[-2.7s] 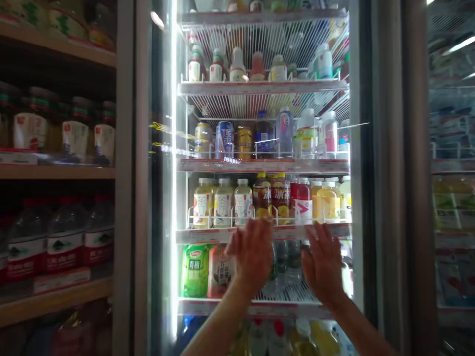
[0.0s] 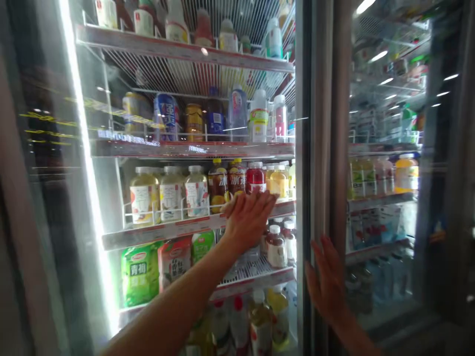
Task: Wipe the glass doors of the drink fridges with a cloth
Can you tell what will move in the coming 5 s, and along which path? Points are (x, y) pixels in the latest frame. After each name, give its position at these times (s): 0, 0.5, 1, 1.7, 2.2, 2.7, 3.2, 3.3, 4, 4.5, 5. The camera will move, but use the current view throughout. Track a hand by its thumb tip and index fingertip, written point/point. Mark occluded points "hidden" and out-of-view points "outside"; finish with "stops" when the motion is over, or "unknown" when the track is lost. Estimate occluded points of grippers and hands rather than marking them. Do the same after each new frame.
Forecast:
small beige cloth: (242, 204) (259, 172) (251, 134) (123, 90) (159, 93) (177, 99) (256, 126) (222, 100) (289, 171) (274, 183) (165, 153)
left hand: (266, 232)/(277, 215) (284, 189)/(295, 173) (270, 143)/(280, 124) (159, 104)/(148, 77) (184, 104)/(182, 79) (204, 115)/(204, 91) (271, 133)/(278, 111) (252, 114)/(251, 89) (304, 183)/(314, 173) (284, 186)/(299, 172) (194, 166)/(194, 143)
right hand: (308, 264)/(312, 244) (306, 230)/(315, 210) (307, 197)/(318, 172) (260, 150)/(262, 129) (262, 152)/(266, 128) (275, 152)/(280, 131) (304, 153)/(319, 125) (311, 153)/(327, 124) (337, 178)/(353, 154) (322, 192)/(331, 169) (272, 181)/(270, 162)

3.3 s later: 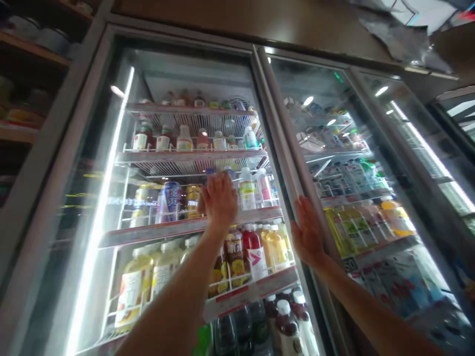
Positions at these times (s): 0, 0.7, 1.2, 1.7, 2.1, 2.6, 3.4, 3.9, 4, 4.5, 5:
small beige cloth: (217, 188) (281, 236) (269, 253) (168, 240) (223, 266) (207, 277) (206, 257) (221, 287) (210, 281) (113, 320) outside
left hand: (241, 194)/(238, 177) (298, 249)/(304, 237) (279, 255)/(289, 239) (194, 248)/(194, 226) (241, 273)/(244, 250) (222, 282)/(228, 260) (236, 282)/(243, 256) (245, 320)/(255, 293) (238, 317)/(247, 288) (148, 335)/(162, 304) outside
right hand: (293, 222)/(297, 200) (323, 245)/(326, 223) (315, 260)/(314, 237) (267, 252)/(261, 232) (267, 254)/(263, 236) (268, 263)/(263, 243) (295, 290)/(290, 264) (298, 330)/(289, 301) (286, 334)/(276, 304) (236, 344)/(225, 314) outside/(212, 333)

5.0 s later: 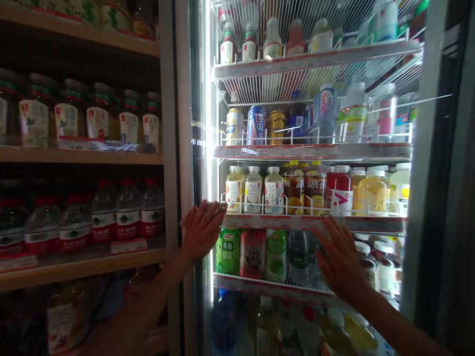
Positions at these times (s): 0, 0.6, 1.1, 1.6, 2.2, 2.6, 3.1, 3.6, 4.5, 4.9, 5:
small beige cloth: (200, 216) (246, 211) (263, 183) (301, 184) (316, 147) (358, 158) (360, 266) (307, 232) (311, 235) (427, 163) (455, 148)
left hand: (220, 232)/(228, 219) (260, 224)/(272, 212) (275, 194)/(285, 176) (313, 189)/(330, 174) (347, 163)/(361, 140) (396, 178)/(418, 158) (383, 289)/(407, 281) (326, 256)/(345, 243) (301, 247)/(304, 220) (296, 231)/(303, 208) (269, 219)/(271, 197)
right hand: (318, 252)/(312, 230) (325, 238)/(322, 217) (352, 214)/(352, 191) (381, 212)/(386, 188) (419, 222)/(428, 197) (455, 225)/outside (457, 252)/(472, 224) (400, 256)/(401, 232) (315, 244)/(319, 221) (417, 193)/(428, 163) (414, 181)/(431, 151)

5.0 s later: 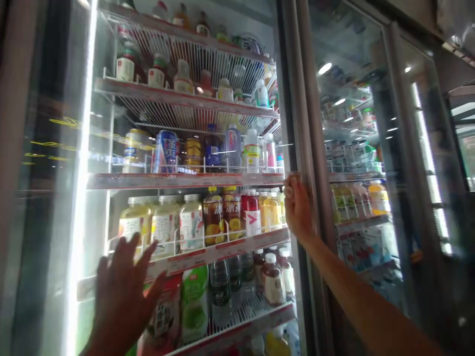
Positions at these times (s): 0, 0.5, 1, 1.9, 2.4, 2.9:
small beige cloth: (295, 184) (242, 180) (126, 278) (165, 336) (220, 315) (259, 272)
left hand: (164, 272)/(159, 246) (94, 287)/(75, 261) (68, 313)/(53, 286) (68, 336)/(56, 307) (108, 296)/(98, 270) (113, 293)/(100, 268)
right hand: (283, 206)/(285, 185) (235, 211)/(232, 190) (165, 264)/(133, 257) (198, 300)/(165, 307) (243, 302)/(223, 298) (272, 268)/(256, 258)

